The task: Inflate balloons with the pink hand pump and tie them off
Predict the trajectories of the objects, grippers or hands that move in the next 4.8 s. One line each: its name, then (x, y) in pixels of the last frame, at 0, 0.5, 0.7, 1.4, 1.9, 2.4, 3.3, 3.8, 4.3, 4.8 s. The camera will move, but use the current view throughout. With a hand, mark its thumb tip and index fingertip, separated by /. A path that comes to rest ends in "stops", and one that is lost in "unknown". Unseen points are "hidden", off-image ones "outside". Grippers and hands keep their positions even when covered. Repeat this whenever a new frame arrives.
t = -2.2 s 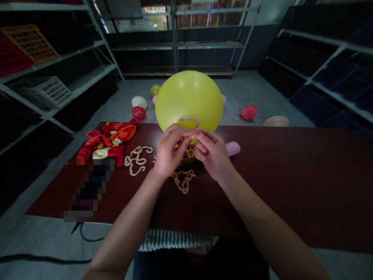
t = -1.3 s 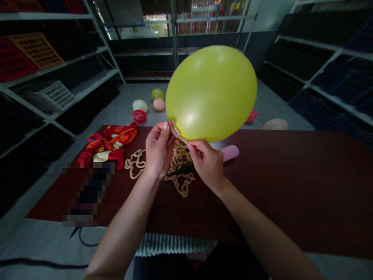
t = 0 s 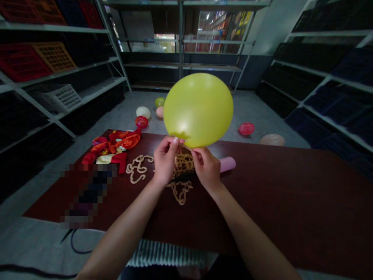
yellow balloon: (198, 109) (272, 39) (219, 34) (171, 120) stops
pink hand pump: (225, 164) (225, 164) (225, 164) (225, 164) (212, 168) (211, 165) (197, 179) (195, 183) (202, 175) (198, 177)
orange printed balloon: hidden hidden hidden hidden hidden (131, 141) (140, 148) (157, 155) (177, 157) (172, 144)
left hand: (177, 139)/(182, 143) (206, 114)/(209, 110) (211, 112)/(209, 94) (145, 133)/(145, 129) (134, 144)/(129, 139) (132, 149)/(126, 142) (136, 135)/(133, 148) (155, 140)/(158, 146) (172, 157)/(172, 152) (169, 145)/(164, 144)
right hand: (194, 152)/(192, 152) (190, 158)/(186, 151) (189, 160)/(185, 151) (189, 161)/(189, 163) (197, 182)/(191, 169) (198, 156)/(197, 152) (190, 154)/(181, 160) (190, 154)/(178, 161) (203, 148)/(186, 152) (195, 150)/(181, 152)

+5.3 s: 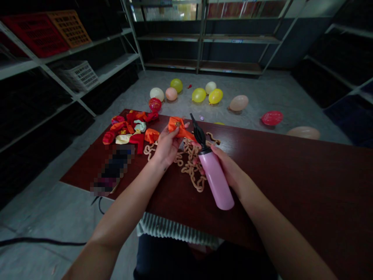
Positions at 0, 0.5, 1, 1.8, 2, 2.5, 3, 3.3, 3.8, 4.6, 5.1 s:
pink hand pump: (214, 173) (217, 173) (215, 175) (224, 172) (218, 180) (212, 185) (212, 184) (212, 184) (212, 182) (189, 171) (202, 142)
orange printed balloon: (180, 128) (188, 133) (190, 143) (188, 134) (161, 121) (175, 128) (180, 130) (175, 130) (179, 127) (146, 130) (156, 114)
left hand: (181, 129)/(181, 121) (189, 126)/(190, 129) (194, 130)/(193, 129) (181, 123)/(183, 135) (162, 116)/(170, 115) (173, 117)/(184, 120) (179, 119)/(189, 125) (186, 123)/(194, 128) (189, 125)/(200, 124) (153, 113)/(164, 117) (167, 94)/(173, 114)
right hand: (208, 144)/(194, 146) (212, 141)/(195, 140) (211, 144)/(192, 144) (216, 140)/(200, 141) (205, 147)/(190, 151) (197, 152)/(184, 158) (199, 149)/(186, 154) (200, 148)/(187, 156) (200, 148)/(189, 155) (188, 184)/(180, 157) (204, 156)/(200, 128)

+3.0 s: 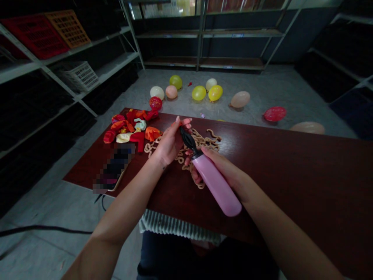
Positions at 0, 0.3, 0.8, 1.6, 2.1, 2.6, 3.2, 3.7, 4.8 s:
pink hand pump: (213, 180) (213, 180) (214, 178) (191, 167) (203, 138) (207, 144) (212, 142) (229, 139) (208, 146)
orange printed balloon: (180, 127) (175, 126) (179, 124) (145, 128) (155, 110) (162, 130) (151, 130) (125, 123) (145, 121)
left hand: (179, 116)/(189, 122) (186, 120)/(194, 124) (189, 121)/(200, 120) (152, 110)/(164, 113) (165, 90)/(172, 110) (169, 107)/(180, 122) (157, 111)/(161, 124) (153, 107)/(153, 124) (173, 109)/(176, 132)
right hand: (199, 146)/(186, 151) (201, 145)/(188, 152) (201, 144)/(190, 152) (189, 181)/(181, 154) (205, 152)/(200, 124) (210, 151)/(214, 136) (217, 149)/(221, 136) (234, 143)/(238, 133) (212, 154)/(217, 140)

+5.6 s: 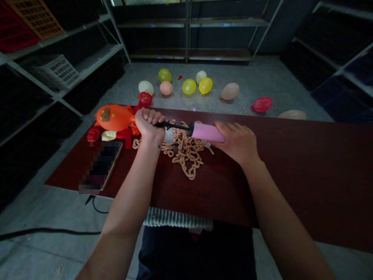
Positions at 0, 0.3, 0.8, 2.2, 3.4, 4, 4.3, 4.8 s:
pink hand pump: (205, 132) (215, 130) (212, 134) (198, 135) (206, 135) (202, 135) (202, 133) (211, 131)
orange printed balloon: (115, 117) (105, 117) (111, 117) (121, 117) (119, 121) (135, 124) (130, 123) (117, 123)
left hand: (146, 106)/(144, 120) (136, 105)/(135, 118) (142, 107)/(142, 120) (153, 108)/(153, 122) (151, 109)/(151, 123) (165, 114)/(164, 128) (162, 113)/(161, 126) (148, 110)/(147, 122)
right hand: (208, 140)/(215, 124) (219, 136)/(224, 121) (216, 141)/(219, 127) (201, 144)/(206, 126) (211, 143)/(215, 127) (207, 144)/(211, 127) (205, 143)/(210, 125) (215, 138)/(221, 122)

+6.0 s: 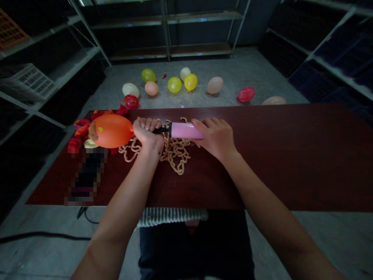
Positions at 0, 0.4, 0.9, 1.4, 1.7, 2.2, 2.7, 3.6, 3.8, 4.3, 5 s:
pink hand pump: (184, 131) (181, 129) (192, 124) (202, 120) (203, 120) (186, 129) (179, 132) (203, 122) (207, 121) (199, 126) (186, 135)
orange printed balloon: (111, 131) (108, 130) (95, 129) (83, 134) (85, 134) (100, 129) (104, 135) (102, 139) (97, 140) (91, 137) (111, 132)
left hand: (141, 115)/(142, 129) (140, 114)/(140, 127) (128, 112)/(128, 124) (114, 113)/(120, 124) (116, 114)/(116, 126) (133, 112)/(135, 127) (122, 111)/(139, 126) (125, 116)/(131, 126) (120, 117)/(126, 127) (116, 115)/(125, 128) (141, 117)/(148, 130)
right hand: (192, 137)/(193, 121) (189, 136)/(192, 119) (198, 130)/(201, 113) (207, 126)/(212, 109) (207, 126)/(212, 111) (195, 137)/(196, 119) (186, 141)/(189, 122) (208, 126)/(213, 109) (211, 125)/(216, 108) (202, 133)/(205, 114) (192, 143)/(193, 129)

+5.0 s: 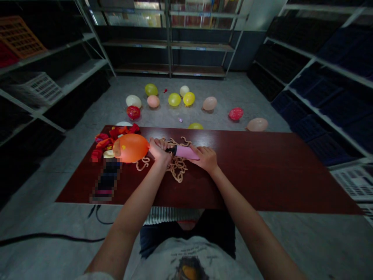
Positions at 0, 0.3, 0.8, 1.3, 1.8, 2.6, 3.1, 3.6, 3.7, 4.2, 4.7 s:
pink hand pump: (185, 152) (185, 152) (184, 151) (187, 150) (188, 150) (185, 147) (196, 145) (190, 150) (187, 151) (184, 150) (193, 146)
orange printed balloon: (131, 148) (124, 149) (105, 150) (99, 144) (133, 141) (113, 142) (107, 150) (113, 145) (115, 142) (123, 145) (111, 147)
left hand: (152, 136)/(158, 147) (142, 134)/(151, 148) (131, 136)/(134, 147) (127, 129)/(133, 139) (157, 130)/(164, 141) (139, 129)/(144, 141) (126, 128)/(134, 140) (134, 129)/(145, 141) (138, 129)/(149, 142) (146, 130)/(152, 144) (134, 130)/(139, 140)
right hand: (189, 158)/(190, 147) (189, 159)/(191, 146) (188, 158)/(190, 145) (189, 155)/(193, 145) (189, 155)/(195, 145) (191, 151)/(195, 141) (201, 146)/(205, 137) (190, 156)/(198, 145) (188, 157)/(195, 146) (186, 156)/(194, 145) (197, 151)/(203, 138)

